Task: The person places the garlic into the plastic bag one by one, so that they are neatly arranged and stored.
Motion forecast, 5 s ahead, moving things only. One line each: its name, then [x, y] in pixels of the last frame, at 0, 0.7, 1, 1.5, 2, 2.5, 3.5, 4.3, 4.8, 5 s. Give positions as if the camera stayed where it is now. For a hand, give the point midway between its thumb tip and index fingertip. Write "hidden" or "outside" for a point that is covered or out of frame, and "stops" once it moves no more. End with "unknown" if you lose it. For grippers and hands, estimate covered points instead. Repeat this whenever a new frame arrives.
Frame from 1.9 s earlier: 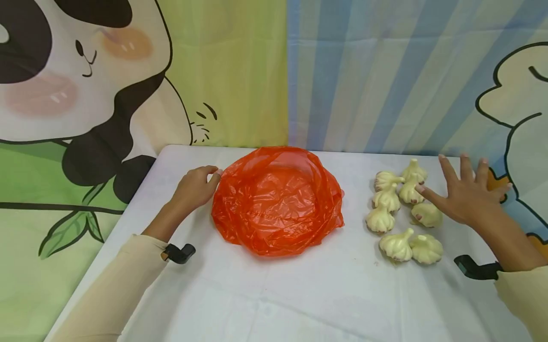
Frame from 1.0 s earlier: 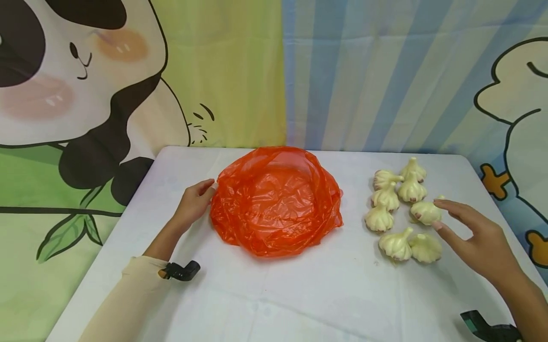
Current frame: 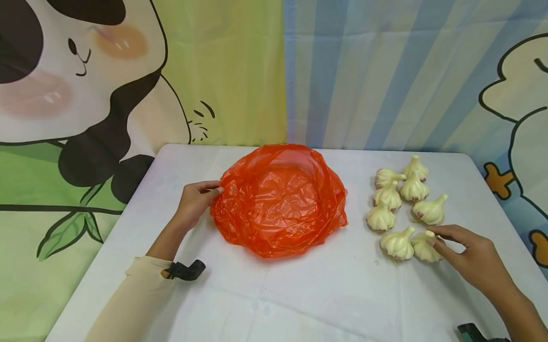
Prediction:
white garlic bulb: [426, 247] [437, 233] [425, 221] [403, 202] [366, 184] [332, 175] [292, 168] [280, 172] stops
right hand: [431, 240] [446, 223] [436, 211] [413, 192] [374, 171] [336, 160] [292, 156] [278, 161] stops

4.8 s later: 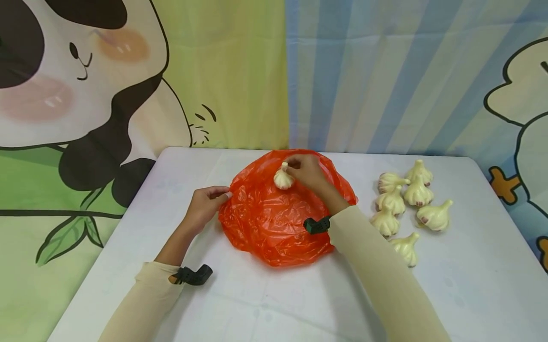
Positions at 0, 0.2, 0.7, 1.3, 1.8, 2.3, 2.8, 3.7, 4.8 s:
right hand: [282, 166] [281, 166] [282, 168] [282, 166] [296, 158] [315, 166] [349, 180] [411, 215] [408, 236]

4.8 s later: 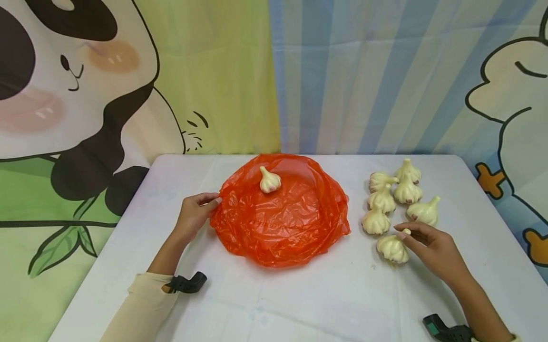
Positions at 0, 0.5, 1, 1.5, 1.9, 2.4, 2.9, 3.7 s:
white garlic bulb: [392, 248] [394, 250] [391, 245] [383, 229] [365, 223] [345, 204] [327, 190] [306, 176]
right hand: [398, 233] [399, 234] [397, 230] [388, 217] [371, 207] [351, 189] [333, 173] [304, 162]

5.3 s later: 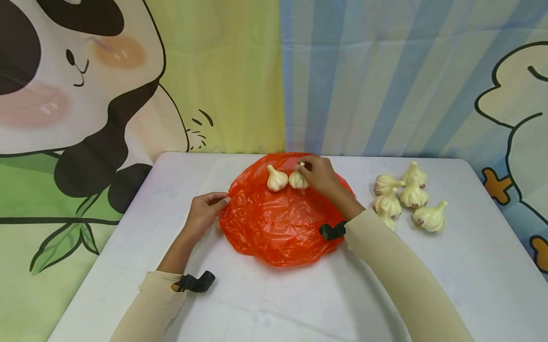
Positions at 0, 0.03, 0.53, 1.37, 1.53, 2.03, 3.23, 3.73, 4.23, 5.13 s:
right hand: [295, 165] [296, 164] [297, 164] [295, 160] [296, 160] [301, 165] [354, 185] [381, 192] [384, 204] [382, 212]

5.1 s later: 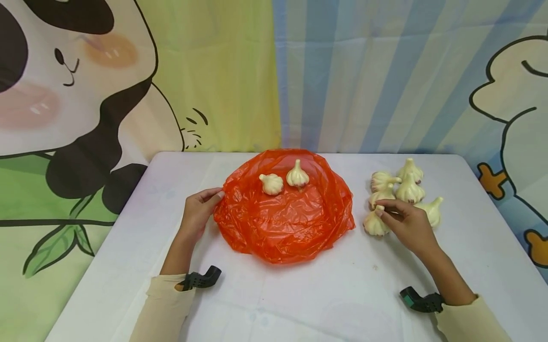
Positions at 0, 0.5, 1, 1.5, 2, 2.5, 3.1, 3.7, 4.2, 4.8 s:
white garlic bulb: [376, 223] [379, 221] [380, 212] [373, 206] [354, 197] [333, 193] [310, 192] [292, 195] [279, 197] [265, 202]
right hand: [378, 209] [381, 207] [383, 197] [375, 191] [358, 181] [335, 176] [307, 177] [285, 181] [272, 183] [256, 189]

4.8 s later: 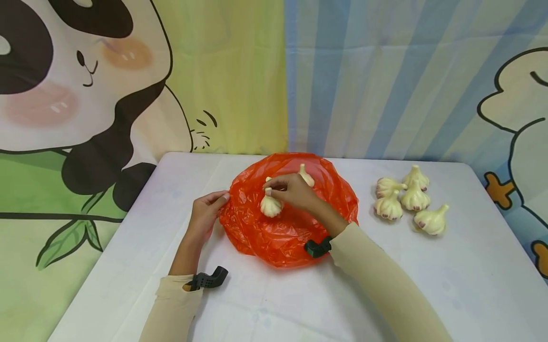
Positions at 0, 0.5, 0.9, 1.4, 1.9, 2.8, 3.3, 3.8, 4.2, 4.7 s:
right hand: [263, 191] [259, 191] [256, 192] [256, 192] [264, 184] [295, 196] [322, 199] [342, 200] [366, 198] [400, 193]

